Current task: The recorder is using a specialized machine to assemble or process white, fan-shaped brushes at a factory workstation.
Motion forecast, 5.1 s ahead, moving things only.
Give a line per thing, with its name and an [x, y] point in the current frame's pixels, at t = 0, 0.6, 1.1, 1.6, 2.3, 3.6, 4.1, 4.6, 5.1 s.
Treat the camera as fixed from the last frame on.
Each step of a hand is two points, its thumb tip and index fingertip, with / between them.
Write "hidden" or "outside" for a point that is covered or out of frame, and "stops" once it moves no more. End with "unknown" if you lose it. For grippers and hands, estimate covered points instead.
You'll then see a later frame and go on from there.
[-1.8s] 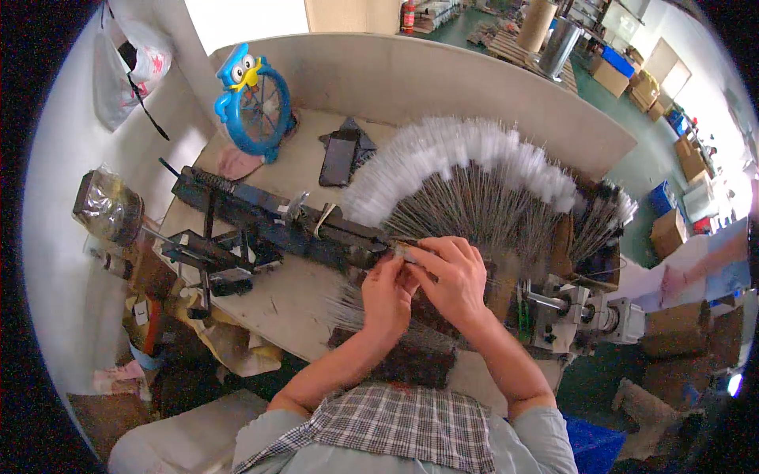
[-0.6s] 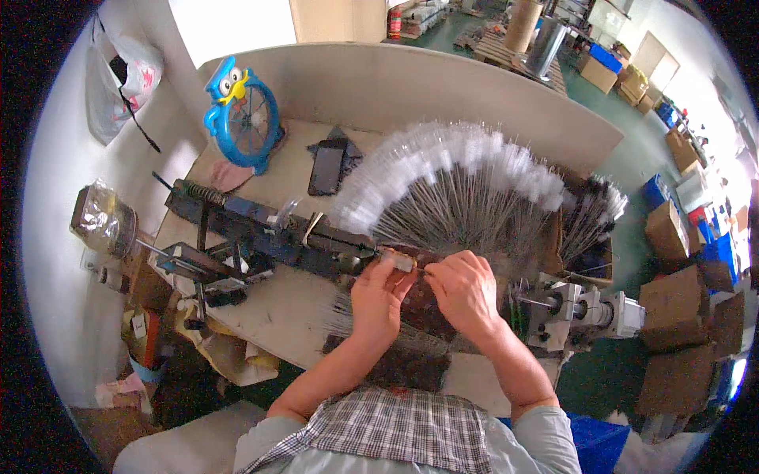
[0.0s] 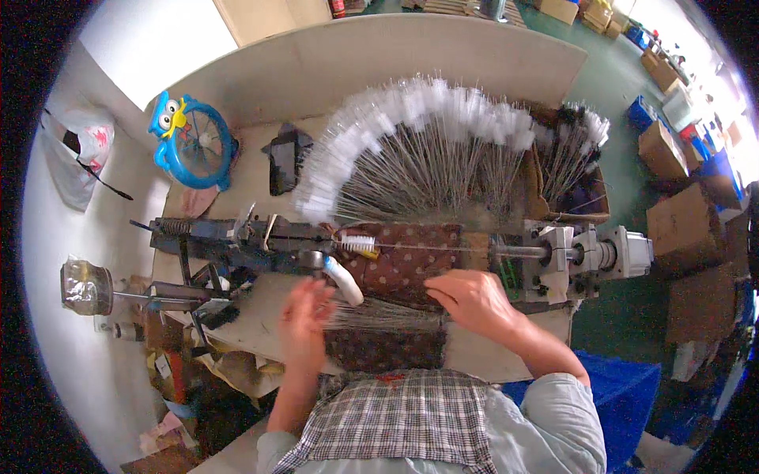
small yellow brass tool: [369, 254] [369, 254] [369, 254] [369, 254] [369, 254] [356, 256] [366, 271] [383, 277] [421, 237]
black bristle dispenser crank: [204, 350] [190, 355] [203, 348] stops
white bristle brush: hidden hidden hidden hidden hidden hidden hidden [249, 286] [399, 239]
thin folded metal wire: hidden hidden hidden hidden [404, 237] [380, 243] stops
left hand: [307, 296]/[308, 280] [188, 344]/[193, 339] [313, 302]/[317, 290] [302, 299]/[335, 317] [415, 216]/[414, 211] [361, 278]/[357, 271] [255, 293]/[263, 293] [248, 291]/[254, 293] [395, 250]/[406, 250]
right hand: [431, 297]/[428, 284] [476, 319]/[459, 306] [470, 311]/[461, 306] [549, 282]/[543, 273] [475, 253]/[478, 246] [377, 279]/[370, 271] [374, 280]/[375, 271] [387, 283]/[381, 270] [433, 247]/[430, 233]

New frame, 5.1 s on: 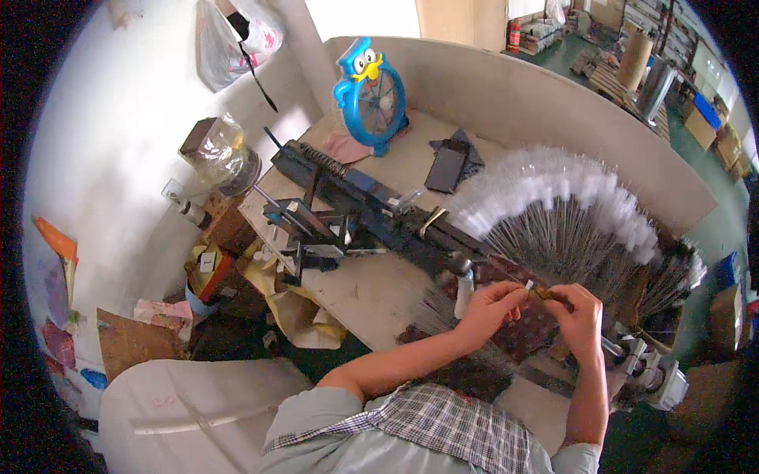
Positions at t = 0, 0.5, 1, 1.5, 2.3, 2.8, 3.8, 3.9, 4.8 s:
small yellow brass tool: [543, 293] [530, 283] [505, 277] hidden hidden hidden hidden hidden [495, 282]
white bristle brush: [529, 286] [508, 266] [497, 265] [510, 265] [502, 267] [503, 268] [508, 267] [507, 269] [531, 282]
left hand: [523, 292]/[528, 296] [493, 276]/[497, 277] [487, 269]/[497, 284] [479, 268]/[488, 274] [484, 273]/[489, 273] [490, 274]/[493, 269] [490, 272]/[496, 272] [485, 267]/[497, 269] [317, 267]/[325, 271]
right hand: [551, 305]/[555, 293] [543, 290]/[548, 281] [508, 273]/[512, 269] [503, 278]/[508, 264] [503, 287]/[506, 269] [507, 288]/[514, 273] [512, 290]/[521, 272] [520, 295]/[531, 279] [510, 361]/[511, 353]

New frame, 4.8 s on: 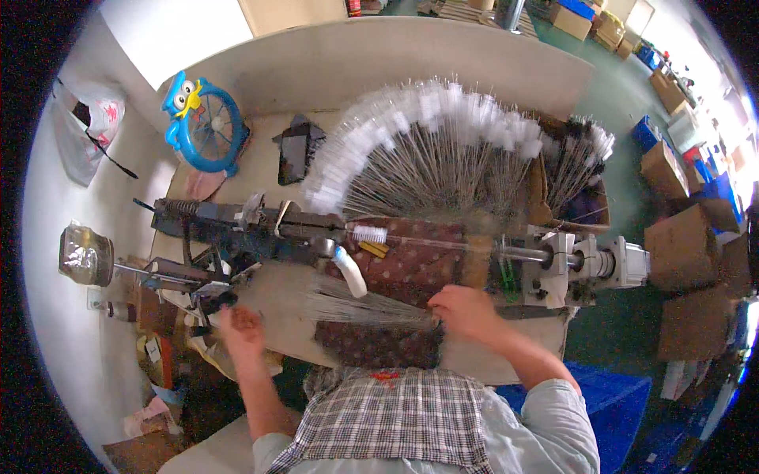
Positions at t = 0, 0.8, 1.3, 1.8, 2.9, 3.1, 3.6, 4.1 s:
white clamp lever handle: [350, 273] [350, 273] [291, 258] [281, 261] [281, 261] [281, 261] [281, 261] [347, 272]
white bristle brush: [371, 233] [371, 233] [371, 233] [383, 249] hidden hidden hidden hidden
thin folded metal wire: hidden hidden hidden hidden [432, 213] [398, 235] hidden hidden
left hand: [224, 308]/[233, 308] [279, 298]/[285, 294] [274, 244]/[299, 257] [479, 249]/[487, 227] [361, 301]/[366, 292] [379, 300]/[382, 288] [299, 264]/[324, 270] [355, 259]/[360, 257]
right hand: [436, 311]/[434, 303] [445, 301]/[451, 296] [455, 300]/[452, 297] [462, 315]/[453, 305] [490, 253]/[488, 244] [459, 248]/[461, 239] [350, 240]/[354, 234] [379, 244]/[373, 233]

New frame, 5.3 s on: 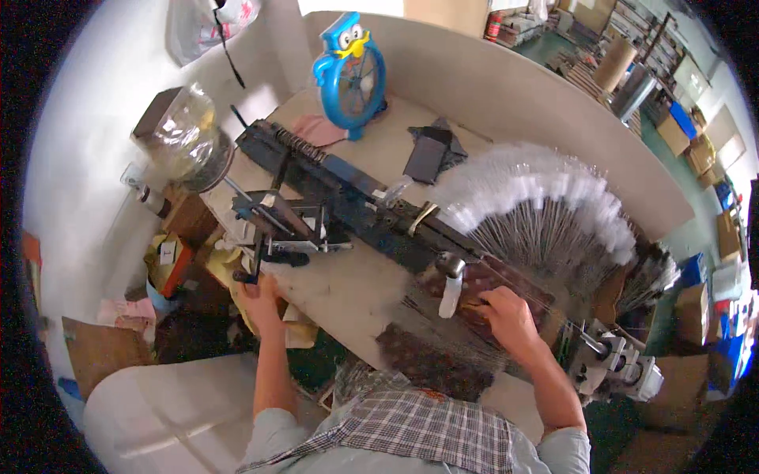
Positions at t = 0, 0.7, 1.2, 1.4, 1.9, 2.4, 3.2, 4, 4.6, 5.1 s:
small yellow brass tool: [474, 306] [482, 311] [519, 290] [520, 299] [490, 262] [494, 274] hidden hidden hidden hidden
black bristle dispenser crank: [245, 277] [264, 282] stops
white bristle brush: hidden [344, 248] [480, 291] [498, 289] [472, 265] [474, 267] [482, 269] stops
left hand: [268, 277]/[258, 273] [338, 252]/[345, 257] [479, 301]/[483, 305] [501, 293]/[505, 297] [479, 274]/[484, 280] [470, 260]/[485, 274] [482, 275]/[482, 272] [479, 277]/[485, 271] [474, 273]/[483, 270] [448, 261]/[480, 265]
right hand: [481, 309]/[481, 297] [495, 317]/[492, 304] [531, 301]/[535, 287] [534, 309]/[534, 292] [504, 268]/[506, 261] [496, 278]/[501, 265] [503, 292]/[507, 276] [499, 291]/[505, 274] [498, 291]/[508, 274] [512, 304]/[516, 293]

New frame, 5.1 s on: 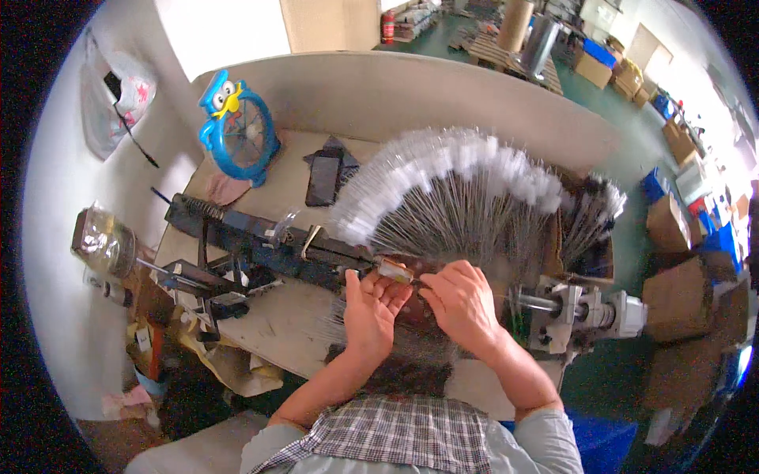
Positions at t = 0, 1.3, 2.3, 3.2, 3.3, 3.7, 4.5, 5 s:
white clamp lever handle: [366, 296] [366, 296] [366, 296] [366, 296] [343, 294] [375, 300] [365, 300] [365, 300]
small yellow brass tool: hidden [391, 275] [391, 275] [392, 278] [393, 278] [393, 279] [390, 292] [421, 297]
white bristle brush: [395, 271] [405, 272] [406, 291] hidden hidden hidden hidden hidden
thin folded metal wire: hidden hidden [475, 224] [466, 287] [463, 288] [450, 285] [417, 276] [417, 276]
left hand: [349, 271]/[387, 264] [354, 304]/[358, 300] [489, 297]/[492, 289] [332, 293]/[344, 295] [342, 281]/[357, 289] [376, 293]/[374, 298] [253, 294]/[263, 298] [273, 298]/[274, 299]
right hand: [427, 292]/[427, 280] [474, 342]/[465, 332] [524, 283]/[519, 272] [373, 270]/[374, 264] [376, 270]/[379, 264] [402, 278]/[399, 269] [397, 302]/[393, 285] [429, 301]/[425, 286]

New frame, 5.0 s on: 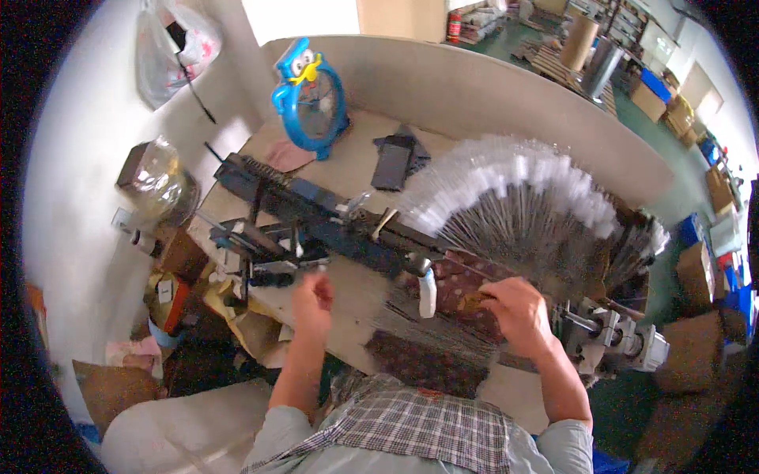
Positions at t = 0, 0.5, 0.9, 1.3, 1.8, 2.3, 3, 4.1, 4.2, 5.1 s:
small yellow brass tool: [477, 299] [496, 288] [464, 254] [461, 263] hidden hidden hidden hidden hidden hidden
white bristle tuft: hidden [486, 275] [449, 259] [450, 263] [449, 263] [447, 261] [457, 263] stops
left hand: [321, 275]/[322, 276] [481, 284]/[485, 286] [448, 267]/[452, 271] [442, 261]/[456, 272] [445, 268]/[448, 267] [447, 270]/[449, 268] [455, 271]/[456, 264] [438, 265]/[447, 266] [436, 264]/[447, 265] [431, 263]/[447, 266]
right hand: [488, 304]/[487, 289] [514, 296]/[515, 284] [484, 264]/[486, 256] [468, 268]/[467, 259] [462, 277]/[462, 260] [464, 282]/[461, 264] [475, 284]/[478, 265] [469, 280]/[472, 264] [465, 281]/[467, 264] [460, 281]/[467, 258]

